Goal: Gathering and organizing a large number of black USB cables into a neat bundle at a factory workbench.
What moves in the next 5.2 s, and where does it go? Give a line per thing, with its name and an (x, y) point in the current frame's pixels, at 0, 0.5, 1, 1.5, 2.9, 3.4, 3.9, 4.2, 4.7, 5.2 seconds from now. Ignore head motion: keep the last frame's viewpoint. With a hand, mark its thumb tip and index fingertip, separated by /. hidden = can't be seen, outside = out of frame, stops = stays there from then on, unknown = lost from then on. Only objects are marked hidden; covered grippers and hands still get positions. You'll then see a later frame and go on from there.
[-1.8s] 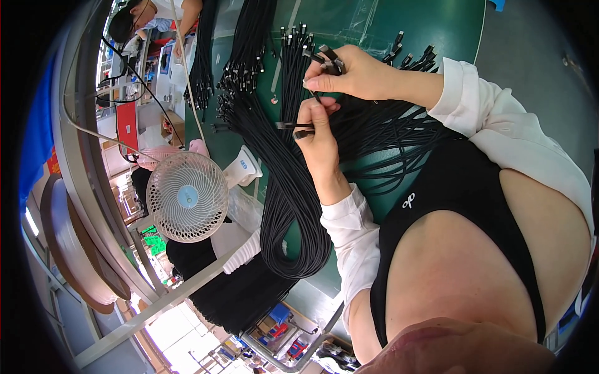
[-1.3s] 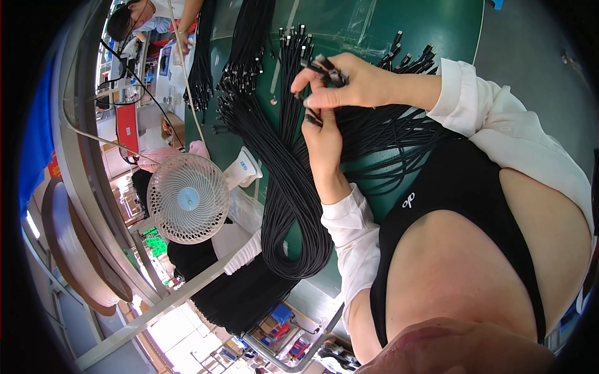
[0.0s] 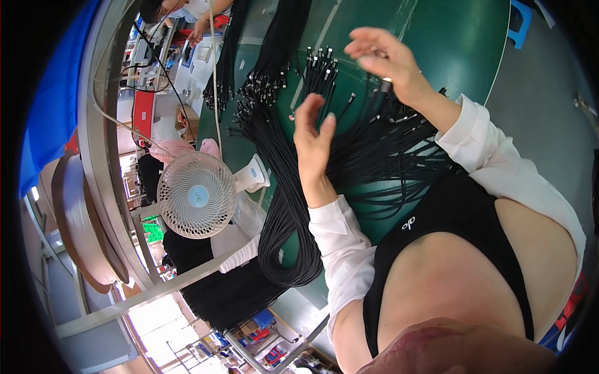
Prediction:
thick bundle of black USB cables: (315, 86) (314, 87) (281, 106) (252, 139) (257, 147) (259, 144) (260, 143) (258, 146) (260, 141) (260, 141)
left hand: (335, 118)/(316, 97) (319, 104)/(307, 102) (293, 111)/(290, 113) (271, 133)/(270, 131) (271, 135)/(265, 133) (278, 133)/(268, 124) (273, 129)/(265, 122) (274, 132)/(270, 127) (277, 128)/(268, 121) (276, 126)/(272, 122)
right hand: (365, 60)/(353, 36) (367, 57)/(367, 31) (363, 63)/(357, 43) (243, 112)/(247, 105) (261, 122)/(265, 122) (264, 127)/(262, 126) (265, 124)/(264, 123) (264, 129)/(267, 128) (269, 128)/(268, 123) (270, 120)/(276, 121)

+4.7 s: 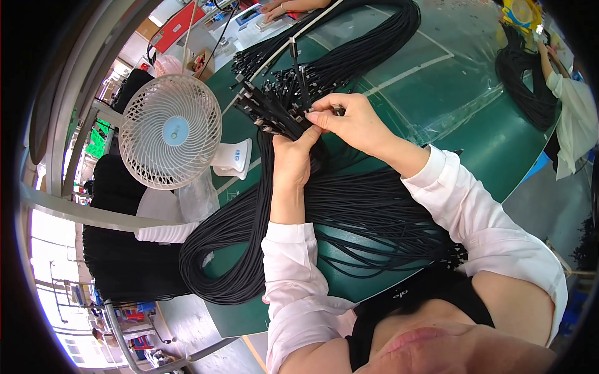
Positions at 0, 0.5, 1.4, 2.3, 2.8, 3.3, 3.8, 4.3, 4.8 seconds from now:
thick bundle of black USB cables: (288, 123) (289, 123) (295, 124) (270, 132) (295, 127) (302, 159) (292, 162) (309, 162) (309, 158)
left hand: (318, 123)/(312, 111) (319, 121)/(316, 115) (321, 121)/(318, 113) (294, 117)/(293, 113) (319, 119)/(316, 109) (331, 145)/(332, 136) (317, 144)/(322, 136) (345, 154)/(339, 145) (337, 147)/(333, 140)
right hand: (312, 117)/(312, 113) (320, 111)/(321, 117) (321, 105)/(321, 102) (335, 103)/(340, 99) (337, 82)/(343, 81) (349, 135)/(353, 126) (351, 133)/(355, 125) (372, 140)/(376, 111) (332, 140)/(328, 140)

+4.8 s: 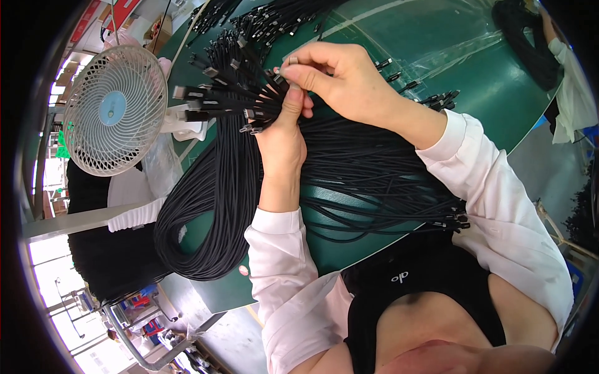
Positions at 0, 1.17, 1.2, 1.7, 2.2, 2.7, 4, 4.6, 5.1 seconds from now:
thick bundle of black USB cables: (262, 101) (255, 104) (251, 107) (268, 108) (266, 117) (266, 112) (272, 106) (265, 112) (272, 121)
left hand: (299, 84)/(293, 76) (296, 88)/(291, 89) (292, 90)/(286, 91) (308, 92)/(308, 94) (318, 99)/(300, 73) (312, 96)/(312, 90) (315, 89)/(306, 67) (302, 87)/(311, 85) (306, 90)/(312, 93)
right hand: (289, 75)/(286, 77) (291, 73)/(292, 73) (290, 73)/(290, 73) (301, 43)/(299, 31) (287, 94)/(290, 86) (292, 71)/(288, 66) (289, 84)/(288, 68) (311, 69)/(311, 50) (298, 73)/(300, 69)

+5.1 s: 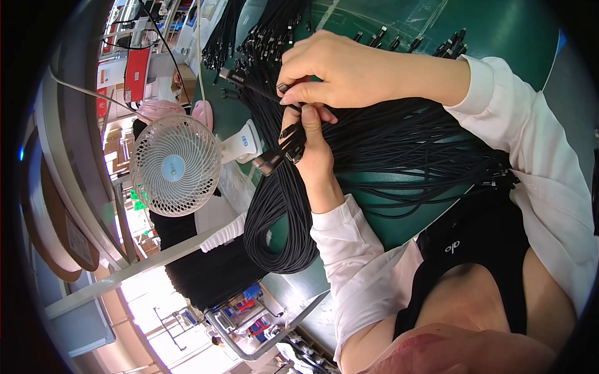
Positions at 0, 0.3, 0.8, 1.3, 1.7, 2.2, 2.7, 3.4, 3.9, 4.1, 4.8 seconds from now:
thick bundle of black USB cables: (290, 143) (289, 138) (288, 145) (292, 138) (286, 151) (284, 143) (293, 149) (284, 139) (303, 135) (302, 141) (300, 136)
left hand: (306, 106)/(317, 102) (310, 103)/(315, 95) (306, 108)/(320, 100) (325, 108)/(313, 89) (308, 110)/(316, 108) (302, 105)/(304, 96) (301, 109)/(316, 109) (301, 103)/(311, 98) (315, 101)/(303, 83) (313, 101)/(307, 85) (315, 104)/(318, 92)
right hand: (288, 100)/(292, 92) (299, 103)/(298, 97) (282, 92)/(287, 86) (306, 110)/(304, 100) (297, 106)/(302, 99) (298, 108)/(273, 92) (289, 107)/(300, 94) (291, 83)/(293, 75) (291, 134)/(279, 115) (286, 104)/(293, 88) (300, 119)/(288, 106)

